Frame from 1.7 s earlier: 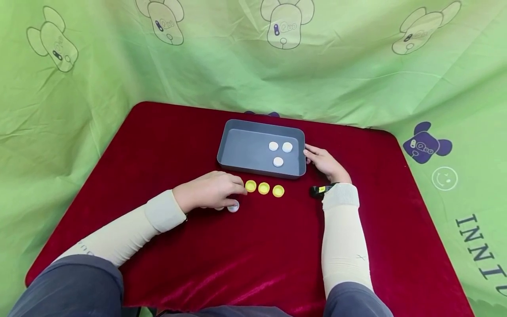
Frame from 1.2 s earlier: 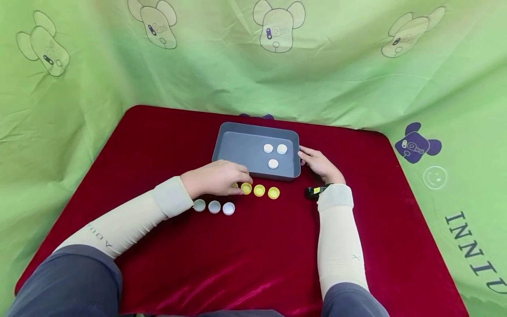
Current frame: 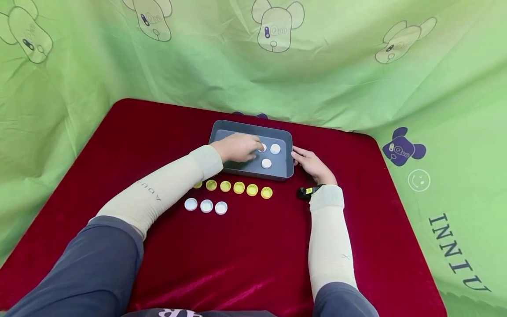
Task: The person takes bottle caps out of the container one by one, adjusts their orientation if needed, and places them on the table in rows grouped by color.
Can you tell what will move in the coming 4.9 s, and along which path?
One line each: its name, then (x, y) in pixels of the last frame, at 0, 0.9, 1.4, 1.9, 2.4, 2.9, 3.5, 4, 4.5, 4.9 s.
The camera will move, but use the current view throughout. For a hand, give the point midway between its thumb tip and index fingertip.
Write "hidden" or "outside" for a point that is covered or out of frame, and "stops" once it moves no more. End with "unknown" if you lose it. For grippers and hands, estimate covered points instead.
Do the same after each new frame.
white bottle cap: (263, 147) (263, 147) (264, 148) (265, 148) (264, 148) (260, 146) (248, 145) (239, 150) (237, 155) (236, 166)
left hand: (264, 154) (272, 148) (272, 148) (271, 149) (270, 148) (267, 147) (255, 147) (247, 152) (245, 157) (243, 168)

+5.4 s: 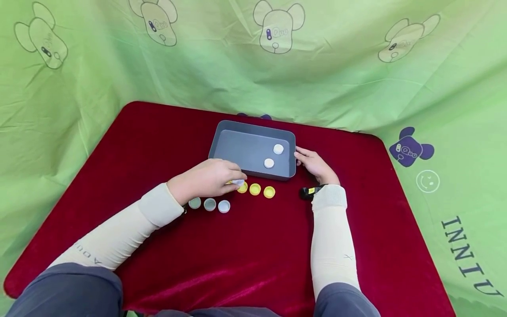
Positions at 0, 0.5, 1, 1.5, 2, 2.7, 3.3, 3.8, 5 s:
white bottle cap: (238, 183) (239, 196) (240, 205) stops
left hand: (246, 183) (247, 198) (247, 208) (246, 211) (246, 212) (257, 199) (263, 175) (275, 165) (282, 168)

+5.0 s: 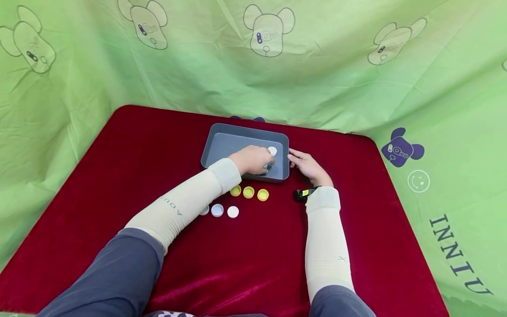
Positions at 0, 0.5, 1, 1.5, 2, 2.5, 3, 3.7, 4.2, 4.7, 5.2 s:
left hand: (275, 170) (272, 169) (269, 168) (266, 166) (269, 171) (267, 177) (264, 182) (259, 195) (261, 206) (259, 212) (259, 218)

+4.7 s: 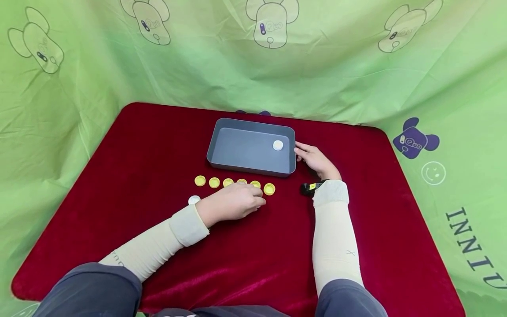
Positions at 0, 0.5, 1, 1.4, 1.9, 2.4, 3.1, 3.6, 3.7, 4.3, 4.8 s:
left hand: (264, 208) (264, 213) (263, 215) (263, 214) (261, 195) (267, 174) (281, 160) (285, 152) (286, 150) (290, 147) (290, 149)

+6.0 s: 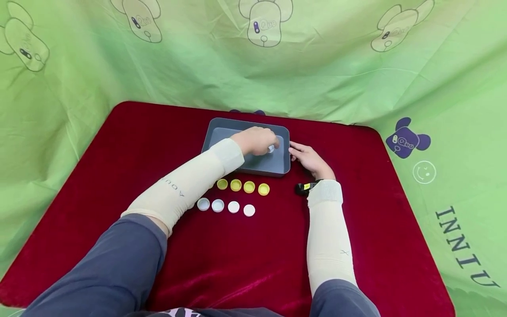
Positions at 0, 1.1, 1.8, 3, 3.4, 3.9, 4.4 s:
white bottle cap: (271, 149) (272, 162) (271, 187) hidden hidden (263, 212) (263, 212)
left hand: (279, 150) (279, 164) (277, 188) (274, 216) (271, 216) (264, 205) (182, 174)

